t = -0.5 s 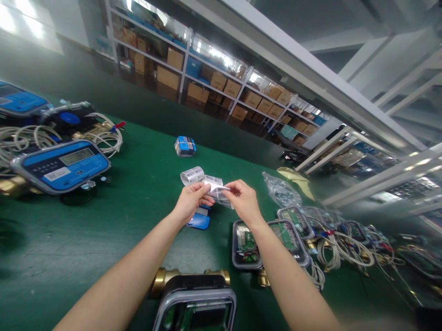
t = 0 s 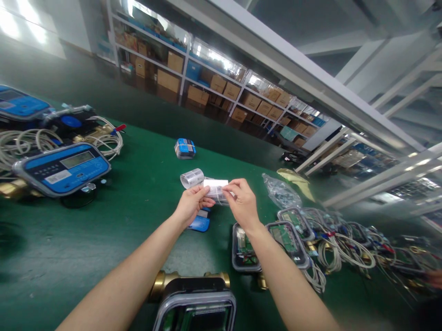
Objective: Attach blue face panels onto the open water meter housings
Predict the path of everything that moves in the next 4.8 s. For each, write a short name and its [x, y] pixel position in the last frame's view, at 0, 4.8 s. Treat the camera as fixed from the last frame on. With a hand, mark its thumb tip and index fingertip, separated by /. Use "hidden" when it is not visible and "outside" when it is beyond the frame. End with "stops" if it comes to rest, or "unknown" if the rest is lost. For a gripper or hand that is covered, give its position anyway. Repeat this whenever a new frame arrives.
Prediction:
left hand: [209, 185]/[210, 191] outside/[279, 287]
right hand: [225, 189]/[220, 190] [320, 311]/[316, 309]

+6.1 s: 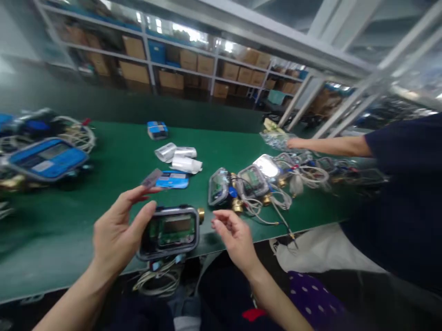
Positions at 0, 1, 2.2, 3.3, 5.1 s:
small barcode sticker: [152, 178] [134, 168] [135, 160] [147, 142] hidden
water meter with coiled cable: [170, 232] [167, 203] [172, 212] stops
left hand: [149, 205]/[146, 188] [142, 179]/[141, 173] [145, 174]/[140, 168] [176, 180]/[157, 152] unknown
right hand: [213, 221]/[210, 212] [188, 220]/[195, 194] [176, 184]/[174, 173] [182, 186]/[169, 173] unknown

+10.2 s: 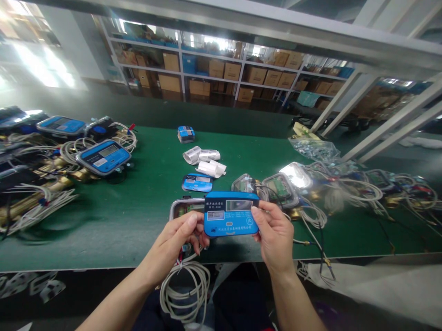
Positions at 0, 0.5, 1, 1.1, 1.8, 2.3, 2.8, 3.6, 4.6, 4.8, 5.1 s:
small barcode sticker: [215, 216] [216, 216] [216, 216] [216, 216] [216, 215] [215, 217] [216, 217] [210, 212] [194, 199] [181, 215] [181, 227]
blue face panel: [232, 214] [232, 214] [231, 214] [231, 214] [231, 214] [231, 215] [231, 216] [226, 212] [208, 204] [199, 213] [198, 218]
left hand: [198, 215]/[208, 229] [198, 214]/[210, 226] [198, 214]/[210, 226] [198, 214]/[210, 226] [209, 220]/[211, 231] [212, 224]/[210, 229] [211, 224]/[210, 228] [205, 219]/[208, 218] [172, 226]/[171, 221] [164, 224]/[164, 223] [170, 234]/[169, 242]
right hand: [252, 206]/[252, 205] [253, 206]/[252, 206] [253, 206]/[251, 206] [253, 206]/[251, 206] [252, 206]/[250, 206] [251, 206]/[249, 207] [251, 207]/[249, 206] [247, 216]/[247, 206] [219, 221]/[224, 225] [217, 227]/[222, 230] [221, 222]/[225, 222]

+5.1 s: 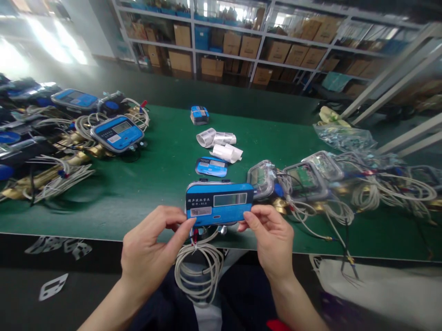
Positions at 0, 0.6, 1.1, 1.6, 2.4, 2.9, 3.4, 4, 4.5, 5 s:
left hand: [190, 218]/[189, 225] [190, 216]/[187, 223] [191, 215]/[188, 222] [191, 215]/[188, 221] [192, 215]/[186, 220] [192, 214]/[186, 218] [192, 215]/[187, 220] [195, 207]/[181, 196] [209, 190]/[199, 177] [216, 217]/[227, 176]
right hand: [244, 210]/[248, 211] [240, 215]/[240, 223] [237, 214]/[237, 222] [236, 213]/[236, 220] [239, 214]/[238, 222] [239, 213]/[238, 222] [239, 213]/[238, 223] [237, 210]/[242, 211] [231, 206]/[234, 196] [234, 206]/[233, 195]

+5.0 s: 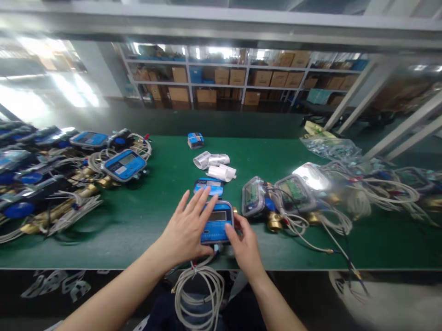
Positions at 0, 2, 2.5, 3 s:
blue face panel: [215, 222] hidden [77, 187] [69, 201]
water meter with coiled cable: [214, 223] hidden [82, 206] [75, 209]
water meter with coiled cable: [253, 197] hidden hidden [233, 217]

